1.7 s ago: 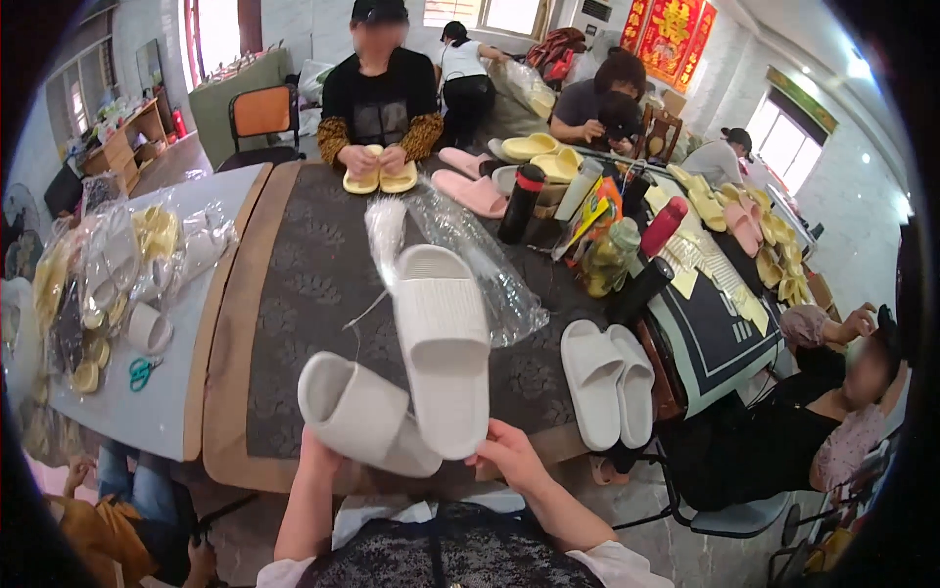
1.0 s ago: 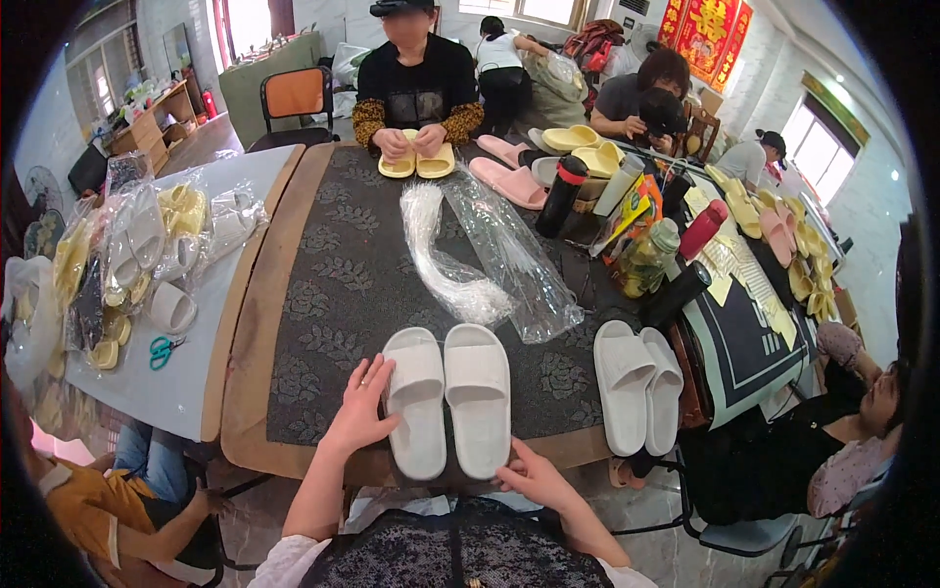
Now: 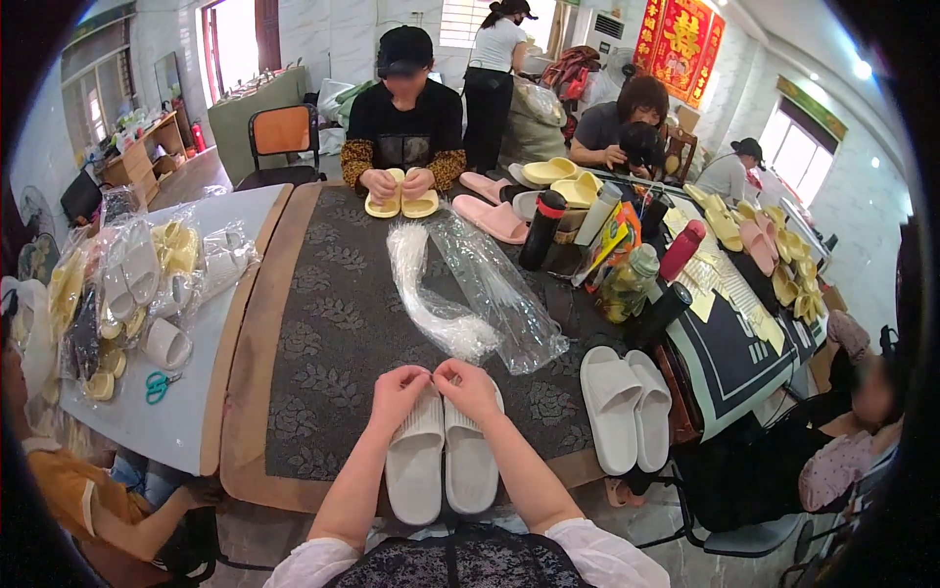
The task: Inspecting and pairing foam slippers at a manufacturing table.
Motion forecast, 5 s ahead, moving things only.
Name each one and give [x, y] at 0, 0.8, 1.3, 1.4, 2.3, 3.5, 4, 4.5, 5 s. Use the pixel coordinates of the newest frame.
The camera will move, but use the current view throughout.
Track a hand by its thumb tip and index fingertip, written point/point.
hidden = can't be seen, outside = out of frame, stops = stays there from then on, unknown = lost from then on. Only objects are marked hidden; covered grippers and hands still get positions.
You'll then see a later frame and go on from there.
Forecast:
pair of light grey slippers: [442, 448] [444, 450] [443, 448] [443, 449] [444, 449] [442, 443] [497, 442] [632, 411] [632, 408]
pair of black slippers: [81, 347] [81, 347] [81, 347] [81, 347] [81, 347] [81, 347] [81, 347] [265, 375] [372, 422]
left hand: [425, 380]/[425, 376] [423, 383]/[425, 382] [422, 378]/[423, 379] [422, 380]/[423, 381] [420, 378]/[421, 378] [415, 371]/[418, 371] [318, 423]/[306, 387] [256, 389]/[240, 344] [371, 419]/[348, 392]
right hand: [438, 378]/[441, 376] [434, 380]/[435, 375] [433, 380]/[434, 377] [434, 380]/[435, 378] [434, 379]/[435, 377] [445, 469]/[467, 444] [508, 449]/[516, 444] [640, 414]/[649, 412] [589, 410]/[616, 385]

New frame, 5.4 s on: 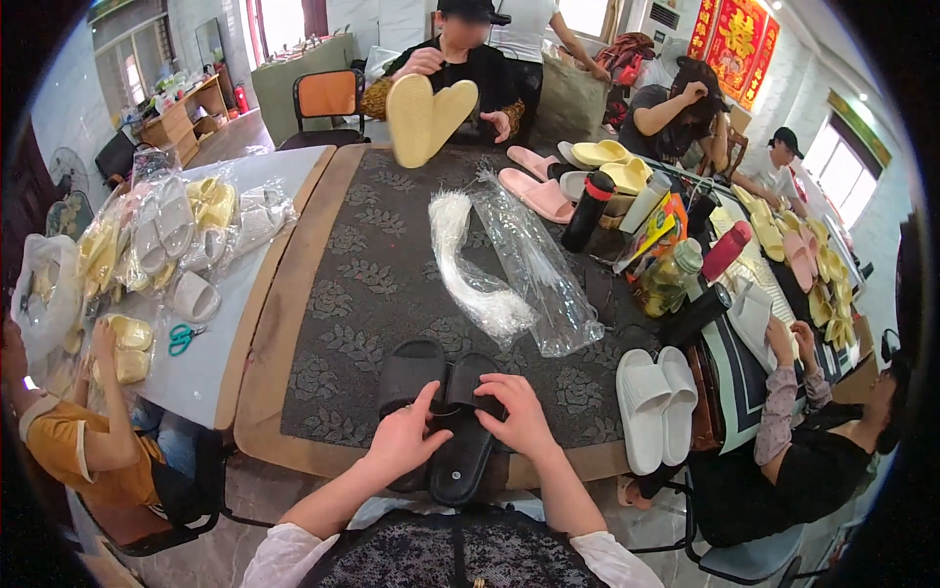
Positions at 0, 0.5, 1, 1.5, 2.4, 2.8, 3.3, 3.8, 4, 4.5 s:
pair of black slippers: [439, 420] [453, 436] [453, 447] [451, 443] [458, 435] stops
left hand: [448, 436]/[433, 384] [437, 479]/[451, 442] [428, 403]/[422, 387] [444, 370]/[442, 357] [453, 350]/[453, 351] [451, 346]/[452, 346] [452, 351]/[452, 351] [451, 347]/[451, 348] [453, 352]/[453, 351] [454, 355]/[454, 358]
right hand: [482, 412]/[483, 392] [494, 408]/[498, 389] [457, 383]/[458, 378] [481, 346]/[481, 350] [471, 352]/[474, 354] [471, 353]/[473, 355] [471, 353]/[475, 354] [471, 352]/[474, 353] [468, 356]/[471, 356] [462, 361]/[466, 362]

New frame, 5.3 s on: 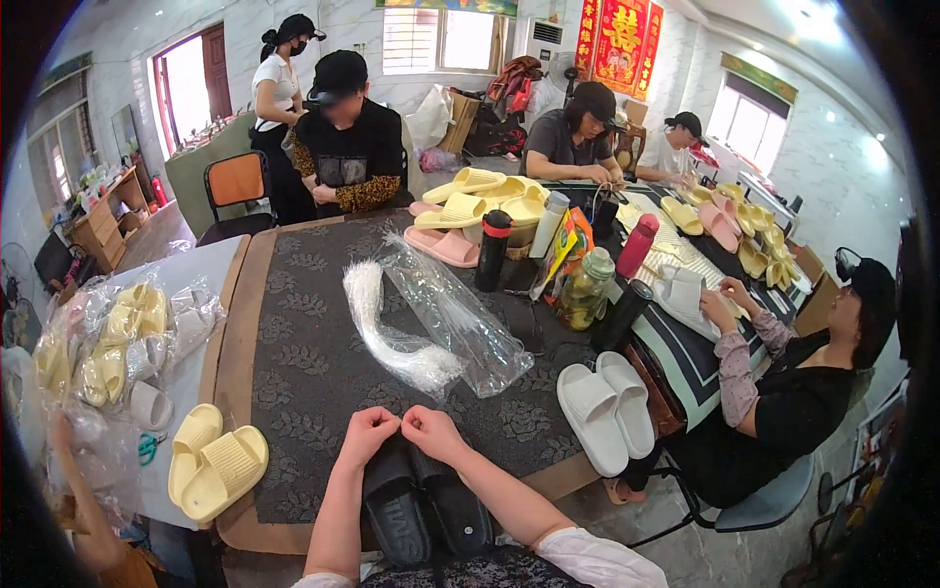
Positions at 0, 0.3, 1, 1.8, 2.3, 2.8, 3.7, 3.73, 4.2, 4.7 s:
left hand: [398, 422]/[396, 426] [394, 417]/[394, 420] [397, 425]/[396, 428] [393, 421]/[394, 422] [392, 420]/[394, 422] [393, 423]/[395, 425] [395, 420]/[397, 421] [395, 420]/[397, 421] [392, 413]/[395, 415] [379, 417]/[378, 412]
right hand: [403, 426]/[409, 425] [404, 418]/[409, 419] [404, 423]/[406, 423] [404, 423]/[407, 422] [403, 419]/[404, 419] [402, 425]/[403, 425] [405, 418]/[407, 419] [404, 418]/[407, 419] [414, 408]/[420, 403] [425, 508]/[447, 489]

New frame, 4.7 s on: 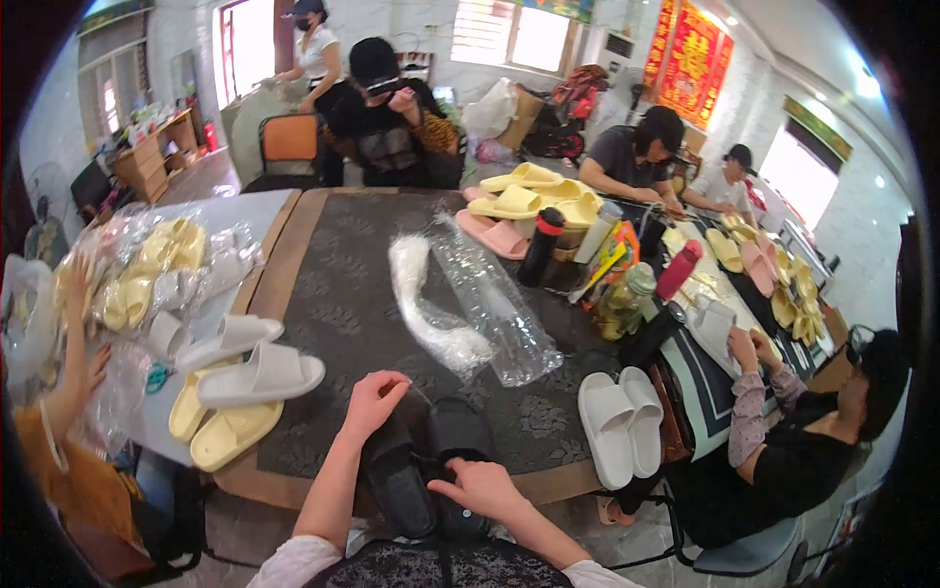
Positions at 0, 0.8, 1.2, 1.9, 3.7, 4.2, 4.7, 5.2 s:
pair of black slippers: [433, 467] [411, 457] [439, 458] [631, 403] [750, 342] stops
pair of light grey slippers: [250, 363] [252, 363] [316, 356] [392, 434] [435, 468] stops
left hand: [404, 388]/[403, 382] [256, 368]/[246, 324] [298, 354]/[309, 344] [385, 440]/[380, 423] [408, 416]/[404, 398] [426, 405]/[426, 402] [423, 398]/[421, 394] [407, 403]/[404, 401]
right hand: [430, 485]/[455, 471] [411, 467]/[450, 468] [412, 464]/[448, 467] [624, 411]/[644, 417] [426, 407]/[430, 404] [448, 380]/[449, 383] [436, 395]/[437, 390] [437, 392]/[439, 387]

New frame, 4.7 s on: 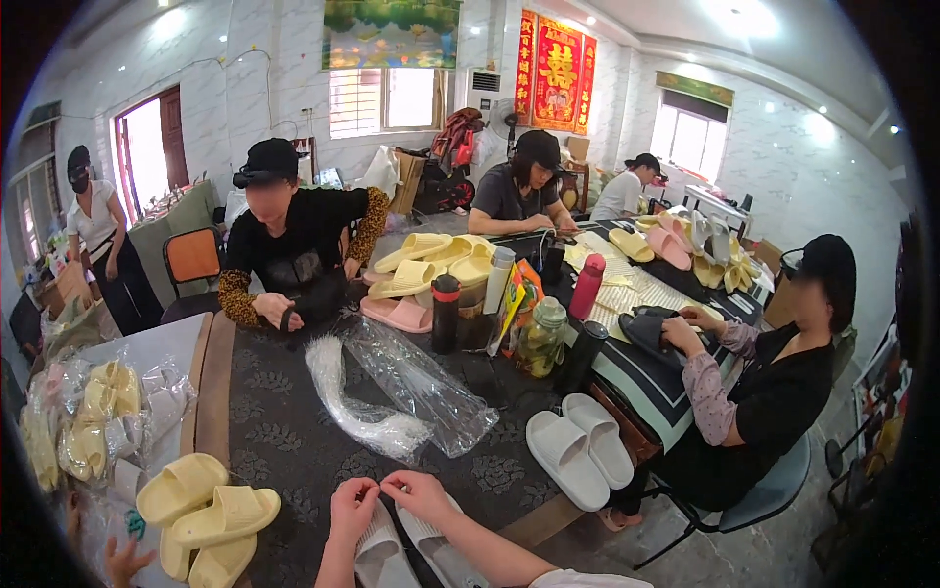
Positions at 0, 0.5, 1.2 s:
right hand: [386, 484]/[387, 479] [386, 482]/[386, 477] [410, 487]/[414, 483]

